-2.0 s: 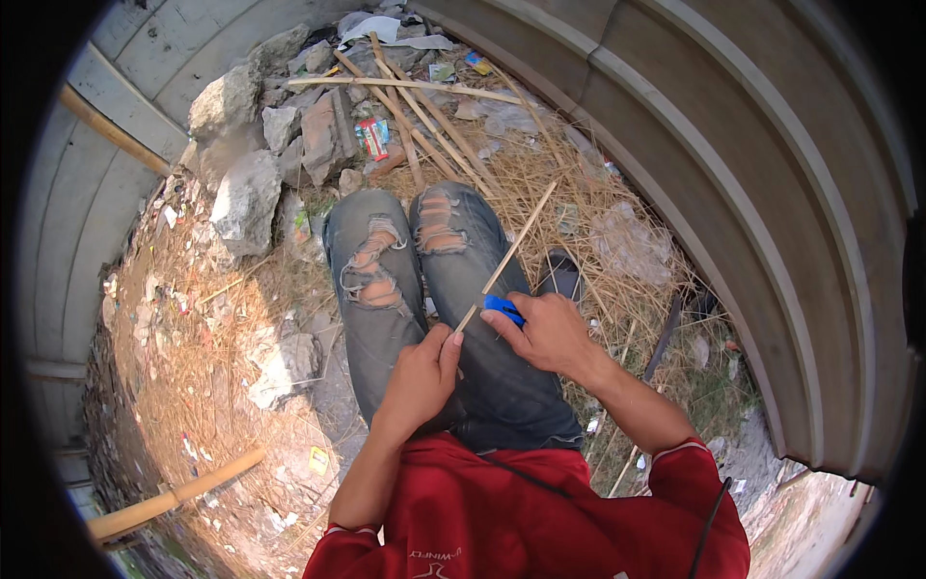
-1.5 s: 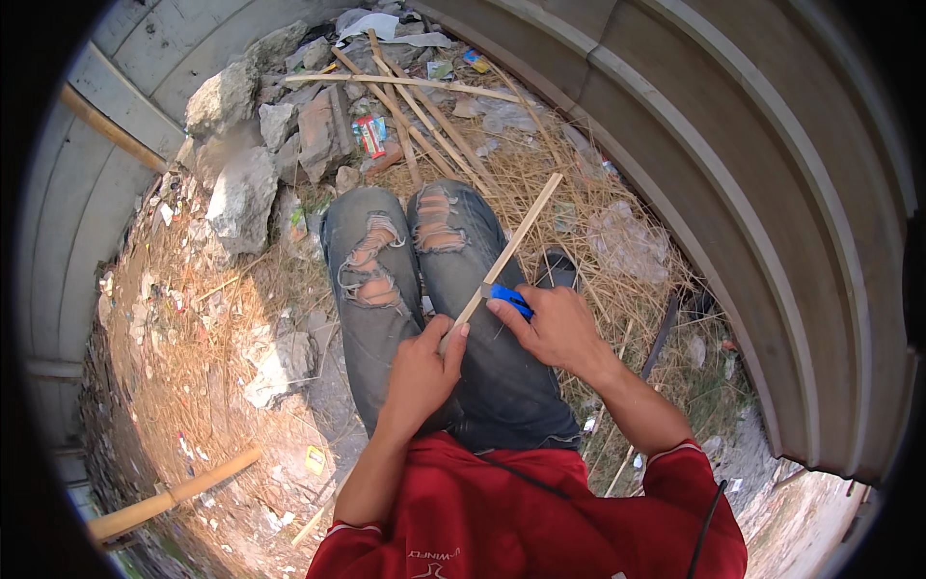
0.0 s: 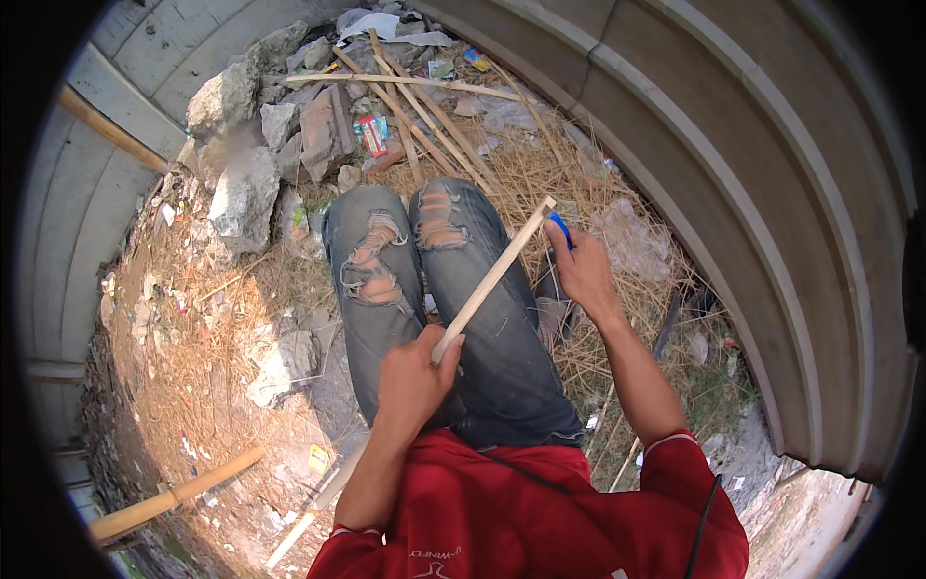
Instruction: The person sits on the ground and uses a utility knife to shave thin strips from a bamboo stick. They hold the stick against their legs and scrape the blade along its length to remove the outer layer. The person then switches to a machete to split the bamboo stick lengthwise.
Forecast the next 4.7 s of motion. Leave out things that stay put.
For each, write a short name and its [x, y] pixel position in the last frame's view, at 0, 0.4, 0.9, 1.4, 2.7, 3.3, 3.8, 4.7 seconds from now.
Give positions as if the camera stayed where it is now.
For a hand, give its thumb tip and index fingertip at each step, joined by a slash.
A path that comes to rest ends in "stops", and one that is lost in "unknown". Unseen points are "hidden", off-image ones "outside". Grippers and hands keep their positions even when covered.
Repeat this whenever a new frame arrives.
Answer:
long flat bamboo strip: [440, 350] [438, 351] [439, 345] [443, 350] [442, 352] [448, 332] [478, 334] [450, 338]
blue utility knife: [560, 230] [622, 212] [546, 254] [539, 266] [553, 260] [590, 231] [639, 224] [590, 252]
left hand: [459, 342]/[445, 345] [457, 347]/[445, 349] [461, 337]/[447, 335] [465, 342]/[451, 342] [473, 327]/[465, 317] [457, 327]/[468, 325] [463, 357]/[465, 338] [441, 351]/[444, 336]
right hand: [563, 223]/[573, 249] [602, 203]/[593, 218] [531, 255]/[538, 262] [546, 246]/[562, 262] [529, 268]/[547, 274] [572, 226]/[557, 238] [615, 205]/[603, 226] [580, 246]/[581, 263]

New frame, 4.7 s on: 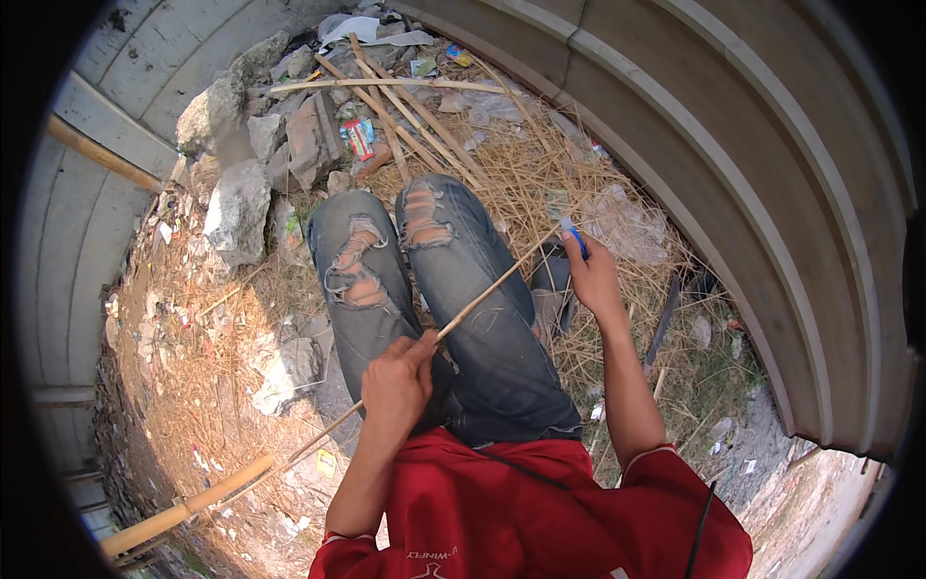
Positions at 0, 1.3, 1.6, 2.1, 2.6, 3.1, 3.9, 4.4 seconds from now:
long flat bamboo strip: [438, 337] [470, 299] [472, 296] [473, 297] [472, 297] [473, 307] stops
blue utility knife: [576, 240] [559, 267] [522, 272] [519, 285] [536, 278] [532, 273] [558, 241] [542, 265]
left hand: [430, 351]/[432, 336] [458, 320]/[465, 299] [454, 324]/[462, 300] [453, 324]/[460, 304] [458, 323]/[465, 300] [449, 341]/[449, 319] [435, 361]/[439, 332] [427, 362]/[438, 332]
right hand: [565, 235]/[568, 252] [550, 268]/[548, 285] [515, 266]/[517, 280] [507, 281]/[512, 313] [510, 275]/[517, 298] [505, 273]/[516, 284] [536, 234]/[540, 251] [535, 264]/[536, 279]

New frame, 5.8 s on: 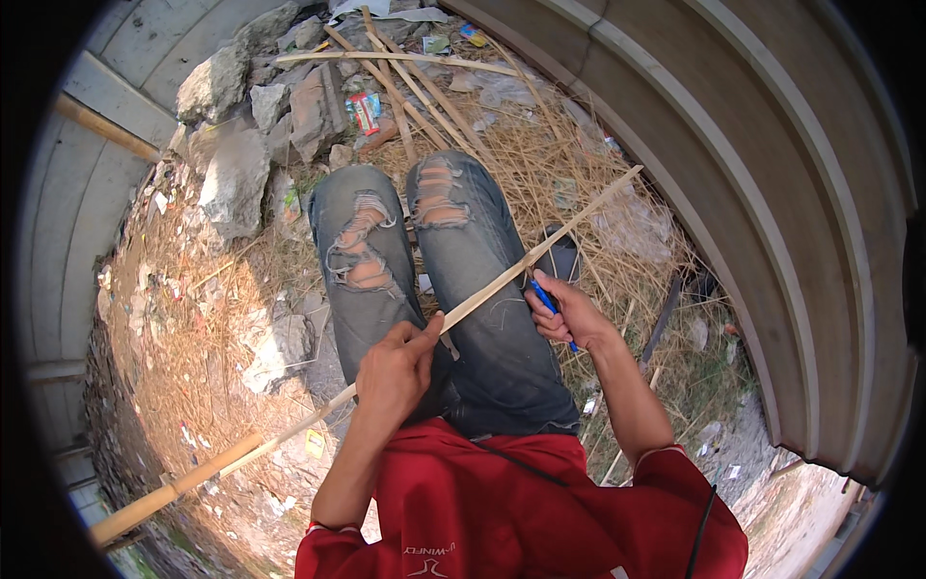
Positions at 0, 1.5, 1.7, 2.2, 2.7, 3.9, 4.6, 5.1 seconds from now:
long flat bamboo strip: [477, 300] [478, 290] [479, 291] [487, 287] [490, 283] [511, 270] [511, 245] [512, 250]
blue utility knife: [546, 300] [533, 267] [540, 285] [554, 254] [576, 258] [550, 257] [559, 260] [569, 254]
left hand: [426, 346]/[442, 319] [431, 339]/[441, 313] [429, 341]/[441, 314] [425, 347]/[441, 314] [433, 341]/[441, 316] [217, 251]/[196, 233] [473, 301]/[481, 279] [472, 302]/[479, 284]
right hand: [540, 266]/[555, 310] [536, 262]/[537, 291] [537, 267]/[544, 306] [552, 256]/[557, 285] [568, 255]/[560, 286] [516, 260]/[523, 282] [579, 236]/[530, 235] [565, 242]/[537, 235]

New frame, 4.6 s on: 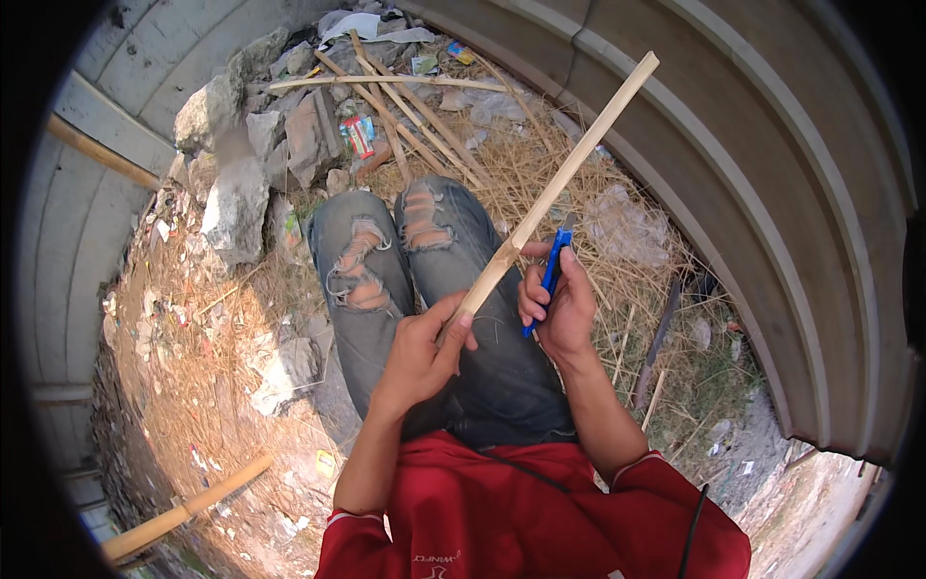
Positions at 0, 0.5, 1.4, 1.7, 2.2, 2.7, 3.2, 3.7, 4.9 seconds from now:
long flat bamboo strip: [503, 261] [505, 265] [481, 315] [474, 318] [436, 369] [480, 325] [476, 326] [462, 356] [423, 337]
blue utility knife: [551, 272] [560, 266] [511, 316] [506, 317] [579, 287] [518, 324] [511, 322] [540, 318] [606, 242]
left hand: [469, 316]/[476, 295] [468, 318]/[475, 300] [467, 340]/[448, 351] [458, 345]/[446, 355] [408, 410]/[396, 423] [453, 364]/[438, 386] [454, 363]/[445, 379] [440, 385]/[431, 401] [392, 386]/[383, 401]
right hand: [569, 247]/[521, 250] [555, 254]/[529, 249] [501, 320]/[517, 327] [494, 321]/[512, 328] [570, 287]/[572, 306] [509, 329]/[524, 333] [501, 323]/[523, 327] [527, 322]/[542, 327] [588, 241]/[591, 260]

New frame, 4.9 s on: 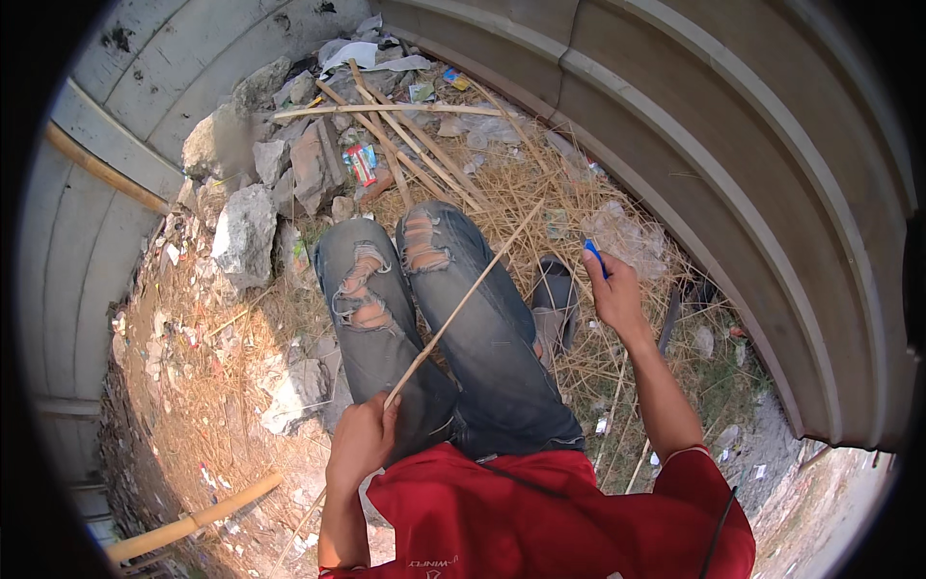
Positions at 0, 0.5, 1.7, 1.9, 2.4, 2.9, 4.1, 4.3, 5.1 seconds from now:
long flat bamboo strip: [424, 355] [408, 362] [391, 285] [416, 257] [406, 175] [442, 86] [479, 35] [500, 33] [473, 31]
blue utility knife: [595, 256] [634, 228] [538, 235] [565, 232] [571, 257] [574, 363] stops
dark machete: [668, 323] [668, 323] [668, 323] [668, 323] [668, 323] [668, 323] [664, 272] [653, 150] [632, 76]
thin bamboo sliver: hidden hidden hidden hidden hidden hidden [615, 390] [618, 392] [497, 340]
left hand: [395, 401]/[387, 416] [371, 412]/[366, 425] [371, 307]/[368, 274] [294, 315]/[280, 286] [254, 149]/[243, 137] outside outside outside outside
right hand: [577, 256]/[582, 274] [622, 227]/[625, 257] [523, 205]/[512, 220] [551, 202]/[546, 219] [574, 221]/[545, 246] [603, 335]/[613, 339] [653, 316]/[641, 331] [653, 244]/[642, 247] [626, 221]/[638, 174]

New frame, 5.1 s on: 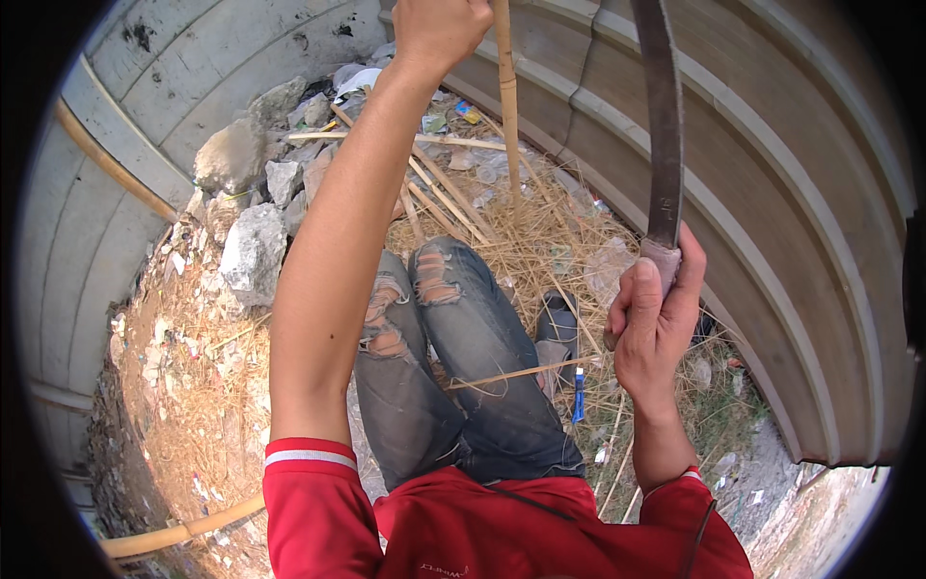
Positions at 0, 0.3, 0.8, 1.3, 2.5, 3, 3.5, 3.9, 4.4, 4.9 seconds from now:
long flat bamboo strip: [506, 75] [488, 80] [481, 70] [485, 72] [501, 86] [430, 86] [446, 88] [472, 75] [478, 78] [477, 83]
dark machete: [666, 159] [603, 219] [594, 177] [560, 185] [671, 161] [637, 310] [748, 316] [720, 180] [604, 217] [559, 286]
thin bamboo sliver: [524, 372] [529, 355] [522, 370] [496, 357] [466, 386] [606, 450] [650, 465] hidden hidden hidden
left hand: outside outside outside outside outside [385, 7]/[374, 10] [400, 3]/outside [443, 5]/outside [457, 15]/[457, 10] [455, 15]/[450, 10]
right hand: [640, 267]/[652, 223] [628, 271]/[622, 257] [622, 263]/[617, 237] [586, 280]/[588, 253] [627, 249]/[638, 219] [638, 330]/[636, 337] [698, 352]/[704, 345] [682, 238]/[693, 203] [607, 280]/[610, 234] [560, 312]/[562, 284]

